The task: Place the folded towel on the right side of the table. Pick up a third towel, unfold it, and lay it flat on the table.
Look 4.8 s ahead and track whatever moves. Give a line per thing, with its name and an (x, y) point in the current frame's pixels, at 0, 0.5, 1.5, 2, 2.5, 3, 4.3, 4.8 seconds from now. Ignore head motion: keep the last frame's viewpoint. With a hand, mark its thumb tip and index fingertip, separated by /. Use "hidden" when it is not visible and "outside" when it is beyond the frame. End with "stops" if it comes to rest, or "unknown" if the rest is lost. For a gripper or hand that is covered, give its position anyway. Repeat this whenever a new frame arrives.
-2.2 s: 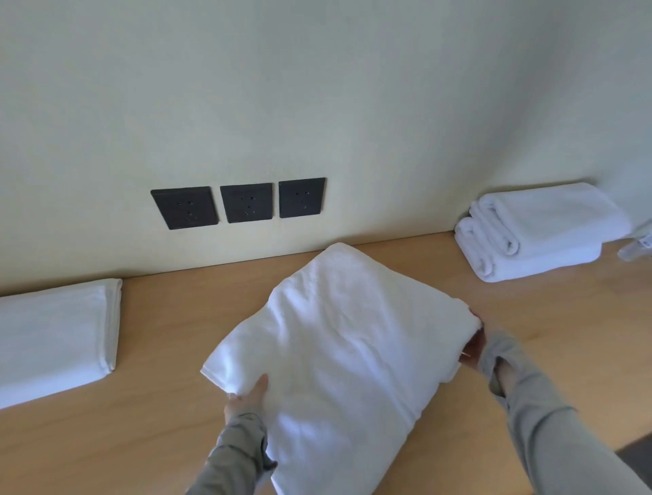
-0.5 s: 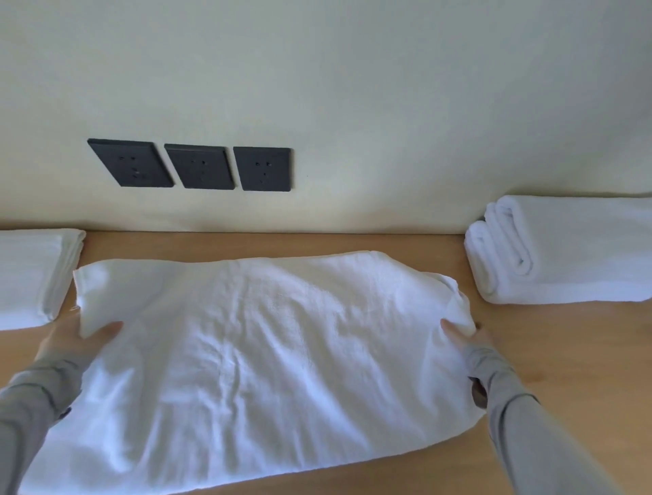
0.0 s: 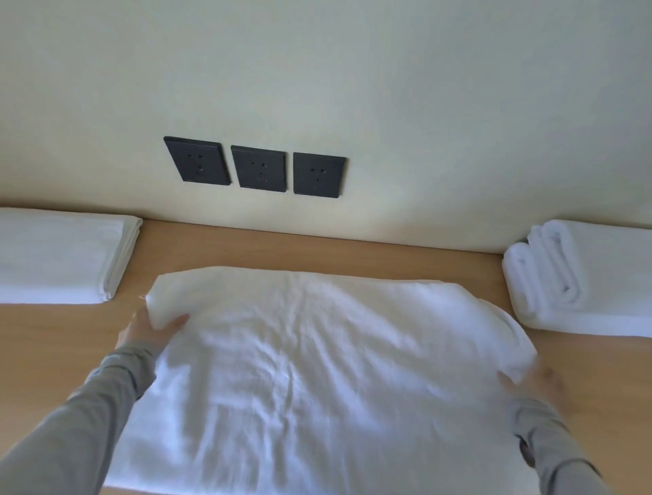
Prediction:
white bath towel: (321, 386) (332, 353) (293, 331) (237, 347) (227, 355) (223, 355) (225, 368) (224, 372)
left hand: (189, 315)/(152, 305) (170, 308)/(167, 297) (187, 265)/(188, 275) (170, 270)/(168, 279) (167, 274)/(152, 298) (160, 259)/(168, 262) (156, 316)/(147, 276) (159, 334)/(152, 303)
right hand: (495, 374)/(534, 360) (232, 299)/(239, 292) (201, 268)/(183, 256) (173, 248)/(184, 256) (167, 257)/(166, 252) (150, 287)/(148, 279) (180, 253)/(178, 260) (207, 251)/(193, 253)

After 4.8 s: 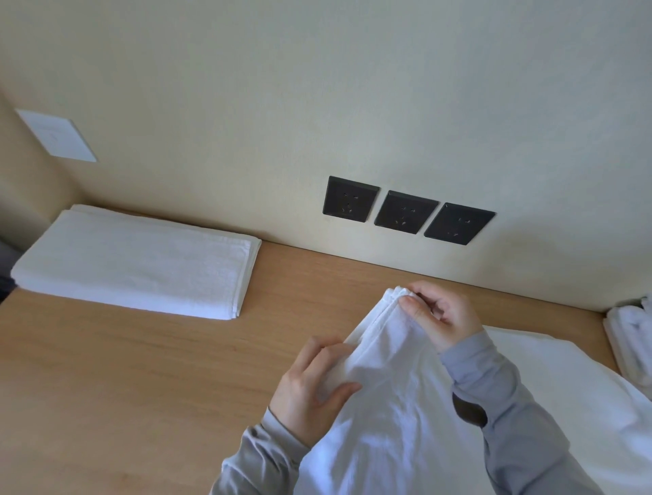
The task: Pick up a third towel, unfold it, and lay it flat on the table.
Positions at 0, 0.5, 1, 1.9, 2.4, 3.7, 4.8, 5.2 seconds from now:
white bath towel: (448, 429) (456, 432) (461, 425) (496, 377) (618, 310) outside outside outside
left hand: (360, 376)/(354, 345) (362, 397)/(351, 375) (307, 402)/(290, 399) (357, 244)/(335, 261) unknown
right hand: (397, 298)/(395, 302) (422, 288)/(419, 296) (503, 268)/(495, 270) outside unknown

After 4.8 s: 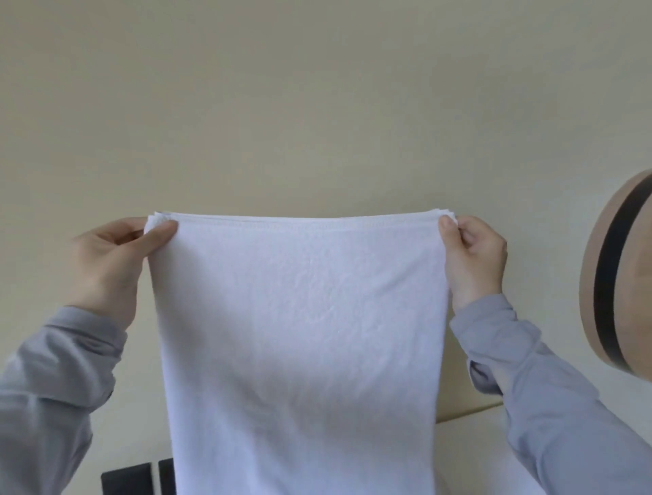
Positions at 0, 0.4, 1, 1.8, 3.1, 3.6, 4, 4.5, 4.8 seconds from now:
white bath towel: (306, 408) (306, 398) (348, 397) outside outside outside stops
left hand: (172, 220)/(169, 224) (158, 214)/(157, 216) (259, 209)/(250, 213) outside outside outside outside outside outside
right hand: (446, 218)/(444, 242) (445, 218)/(440, 232) (489, 215)/(493, 229) (314, 363)/(320, 374) outside outside outside outside outside

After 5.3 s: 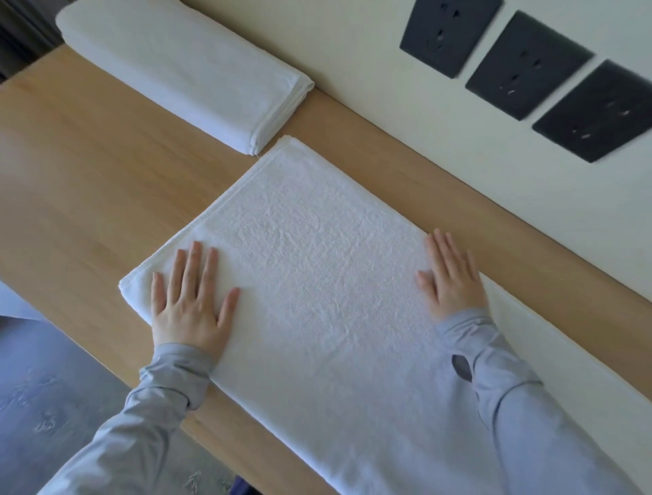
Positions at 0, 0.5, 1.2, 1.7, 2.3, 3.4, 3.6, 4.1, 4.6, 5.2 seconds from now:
white bath towel: (392, 352) (392, 352) (392, 352) (392, 352) (392, 352) (378, 351) (374, 347) (363, 336) (379, 349) (379, 349)
left hand: (233, 288)/(209, 251) (327, 319)/(312, 285) (322, 320)/(312, 280) (327, 322)/(314, 280) (443, 405)/(419, 349) (487, 438)/(476, 384) (486, 437)/(476, 384) (489, 441)/(479, 387) stops
right hand: (418, 271)/(427, 242) (334, 354)/(344, 317) (535, 350)/(559, 322) (401, 444)/(407, 396) outside outside outside outside outside (618, 490)/(650, 464)

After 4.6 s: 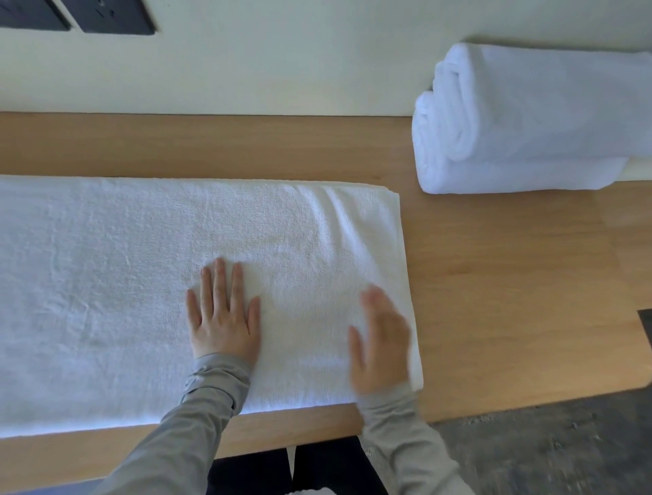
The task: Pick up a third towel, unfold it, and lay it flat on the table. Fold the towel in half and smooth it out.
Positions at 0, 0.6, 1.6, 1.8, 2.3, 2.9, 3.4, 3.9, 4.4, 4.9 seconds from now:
white bath towel: (153, 298) (153, 298) (153, 298) (153, 298) (153, 298) (153, 298) (153, 298) (153, 298) (153, 298) (209, 296)
left hand: (253, 296)/(233, 266) (256, 299)/(233, 267) (256, 297)/(234, 266) (256, 297)/(234, 267) (258, 295)/(235, 265) (256, 296)/(234, 264) (256, 298)/(233, 264) (255, 297)/(232, 274) (326, 379)/(280, 400) (372, 362)/(390, 381)
right hand: (353, 320)/(365, 290) (369, 259)/(378, 227) (286, 259)/(286, 222) (292, 325)/(296, 291) (350, 299)/(354, 264) (373, 200)/(384, 172) (349, 334)/(351, 305) (360, 276)/(355, 246) (361, 199)/(354, 173) (360, 198)/(362, 177)

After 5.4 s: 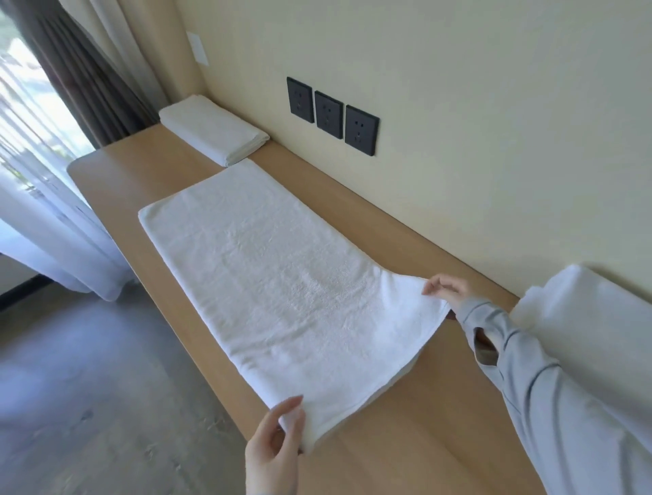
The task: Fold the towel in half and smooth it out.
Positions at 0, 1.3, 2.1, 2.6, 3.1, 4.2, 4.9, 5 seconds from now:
white bath towel: (280, 286) (235, 249) (240, 242) (245, 249) (243, 236) (238, 229) (238, 235) (240, 236)
left hand: (304, 414)/(301, 396) (98, 206)/(66, 228) (135, 197)/(135, 200) (147, 205)/(146, 201) (182, 195)/(168, 198) (170, 196)/(158, 189) (154, 183)/(152, 199) (153, 181)/(155, 201)
right hand: (435, 292)/(426, 291) (258, 125)/(273, 128) (246, 145)/(254, 148) (253, 163)/(261, 162) (218, 172)/(225, 169) (233, 163)/(238, 160) (232, 164)/(244, 157) (234, 162)/(252, 159)

